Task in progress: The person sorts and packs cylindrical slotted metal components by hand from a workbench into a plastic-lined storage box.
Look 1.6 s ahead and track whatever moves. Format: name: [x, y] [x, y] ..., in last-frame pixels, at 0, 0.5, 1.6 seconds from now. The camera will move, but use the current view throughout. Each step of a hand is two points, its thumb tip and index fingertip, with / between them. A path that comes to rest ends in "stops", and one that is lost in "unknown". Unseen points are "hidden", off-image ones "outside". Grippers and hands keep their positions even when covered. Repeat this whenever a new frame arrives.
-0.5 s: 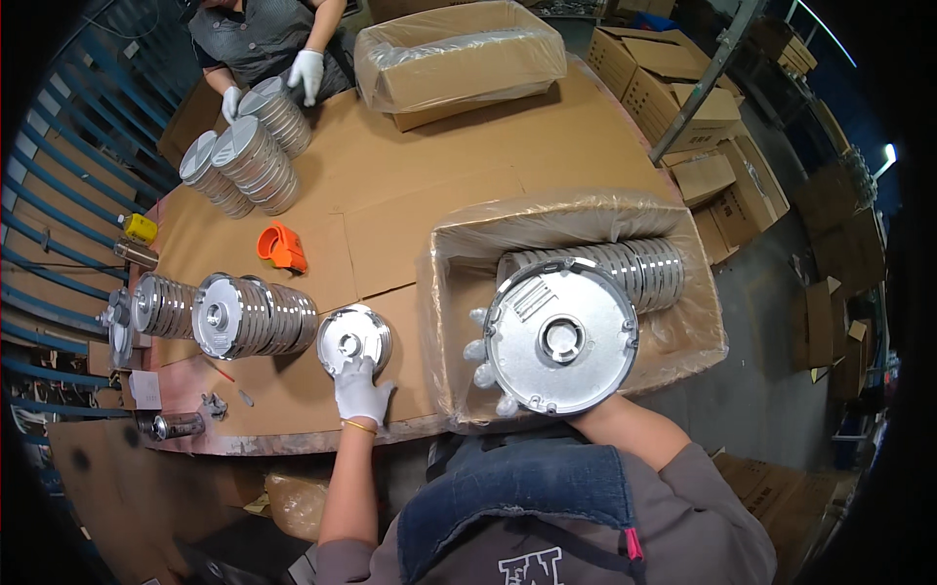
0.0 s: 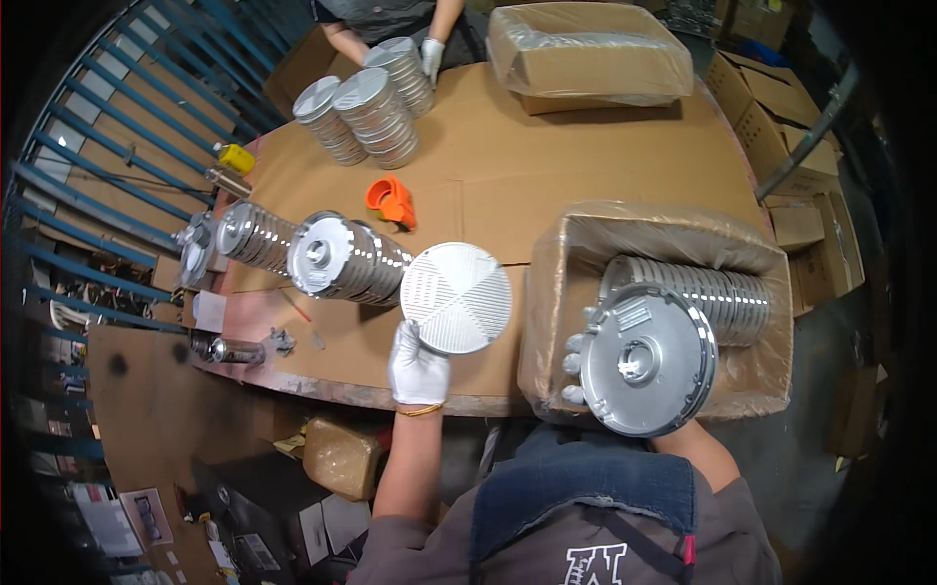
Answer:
stack of round metal discs: [649, 360] [634, 352] [712, 349]
round slotted metal disc: [455, 298] [525, 314] [717, 340]
left hand: [413, 323]/[423, 304] [477, 373]/[484, 334] [442, 322]/[436, 312]
right hand: [652, 317]/[596, 314] [604, 341]/[584, 348] [631, 381]/[681, 305]

